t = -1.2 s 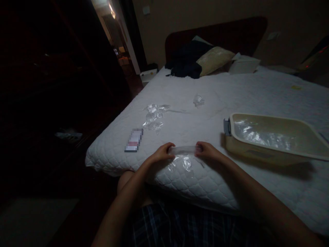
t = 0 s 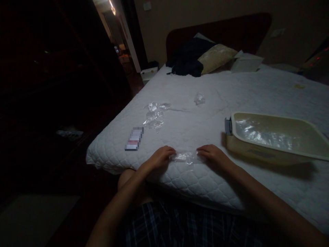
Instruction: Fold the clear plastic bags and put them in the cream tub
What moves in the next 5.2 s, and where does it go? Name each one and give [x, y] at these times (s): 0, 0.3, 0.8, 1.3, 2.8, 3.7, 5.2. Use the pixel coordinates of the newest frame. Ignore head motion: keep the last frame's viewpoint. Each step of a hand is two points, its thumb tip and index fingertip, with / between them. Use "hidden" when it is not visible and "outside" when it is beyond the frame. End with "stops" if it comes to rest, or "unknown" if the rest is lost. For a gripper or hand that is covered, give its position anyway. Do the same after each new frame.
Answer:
left hand: [169, 158]/[177, 156] [169, 163]/[177, 159] [171, 165]/[179, 158] [169, 165]/[179, 158] [179, 159]/[183, 156] [182, 158]/[184, 156] [184, 157]/[184, 156]
right hand: [204, 158]/[197, 156] [210, 158]/[199, 154] [184, 171]/[181, 156] [202, 163]/[198, 152] [194, 160]/[189, 157] [195, 161]/[190, 158] [195, 158]/[191, 157]

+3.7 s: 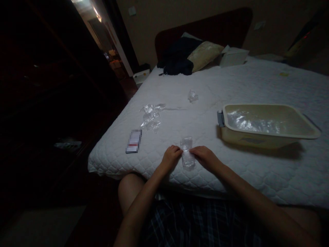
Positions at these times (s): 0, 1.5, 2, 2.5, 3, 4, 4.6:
clear plastic bag: [188, 152] [187, 151] [186, 144] stops
left hand: [181, 154]/[183, 152] [183, 153]/[183, 152] [182, 150]/[182, 151] [182, 149]/[182, 151] [177, 150]/[179, 142] [179, 152]/[183, 145] [181, 152]/[184, 146]
right hand: [194, 155]/[189, 153] [194, 152]/[190, 152] [191, 148]/[193, 146] [190, 145]/[188, 143] [187, 143]/[185, 144] [192, 154]/[191, 152] [193, 145]/[192, 143]

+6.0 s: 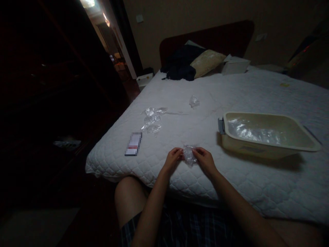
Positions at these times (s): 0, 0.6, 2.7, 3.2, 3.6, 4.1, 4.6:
clear plastic bag: [189, 155] [232, 129] hidden hidden hidden hidden hidden
left hand: [182, 150]/[183, 151] [177, 149]/[179, 151] [176, 149]/[178, 151] [176, 149]/[178, 151] [171, 154]/[171, 152] [163, 149]/[163, 145] [162, 149]/[162, 145]
right hand: [193, 151]/[192, 152] [241, 127]/[239, 127] [226, 125]/[230, 127] [194, 137]/[192, 135] [191, 147]/[189, 142] [185, 143]/[185, 139] [159, 134]/[157, 131]

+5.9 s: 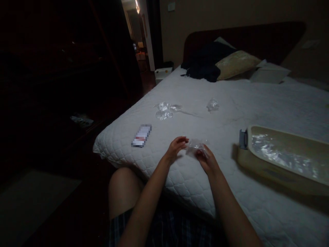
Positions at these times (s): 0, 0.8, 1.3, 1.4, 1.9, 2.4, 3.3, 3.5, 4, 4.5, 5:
clear plastic bag: [197, 148] [193, 148] [186, 149] [185, 149] [186, 156] [185, 156] [189, 154] [187, 154] stops
left hand: [185, 144]/[186, 139] [184, 145]/[182, 149] [178, 141]/[181, 146] [176, 140]/[180, 145] [171, 138]/[176, 149] unknown
right hand: [202, 146]/[202, 146] [207, 143]/[202, 144] [204, 146]/[201, 144] [204, 146]/[201, 143] [197, 149]/[200, 140] [194, 151]/[195, 150] [202, 146]/[201, 145] [201, 146]/[201, 142] [198, 146]/[195, 144] [194, 150]/[195, 146] [198, 153]/[195, 145]

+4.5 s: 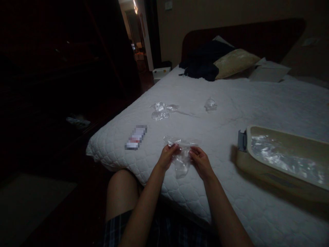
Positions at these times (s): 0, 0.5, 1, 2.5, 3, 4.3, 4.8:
clear plastic bag: [182, 157] [182, 157] [183, 159] [186, 159] [195, 167] [189, 158] [187, 157]
left hand: [177, 145]/[178, 146] [174, 142]/[175, 143] [177, 144]/[178, 145] [176, 143]/[179, 143] [163, 136]/[180, 146] [177, 138]/[175, 138] [173, 140]/[169, 139]
right hand: [190, 153]/[191, 148] [194, 155]/[191, 147] [196, 148]/[191, 147] [199, 142]/[196, 147] [204, 149]/[202, 144] [202, 142]/[203, 139] [201, 143]/[203, 140]

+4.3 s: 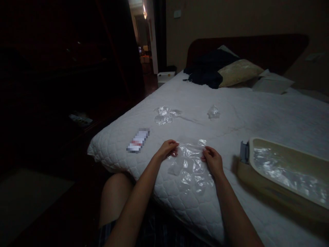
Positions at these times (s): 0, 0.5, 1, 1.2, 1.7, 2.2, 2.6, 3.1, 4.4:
clear plastic bag: [191, 165] [188, 164] [186, 164] [186, 163] [185, 164] [185, 164] [185, 165] [184, 162] [184, 161]
left hand: [180, 145]/[178, 144] [175, 146]/[171, 144] [166, 170]/[166, 168] [169, 174]/[169, 171] [170, 177]/[171, 175] [169, 182]/[166, 172] [167, 181]/[165, 179] [159, 157]/[157, 163] [163, 156]/[164, 152]
right hand: [204, 150]/[205, 147] [203, 151]/[205, 147] [211, 156]/[211, 154] [210, 158]/[210, 156] [210, 158]/[209, 157] [209, 158]/[209, 156] [209, 158]/[209, 157] [202, 156]/[202, 155] [175, 153]/[176, 150]

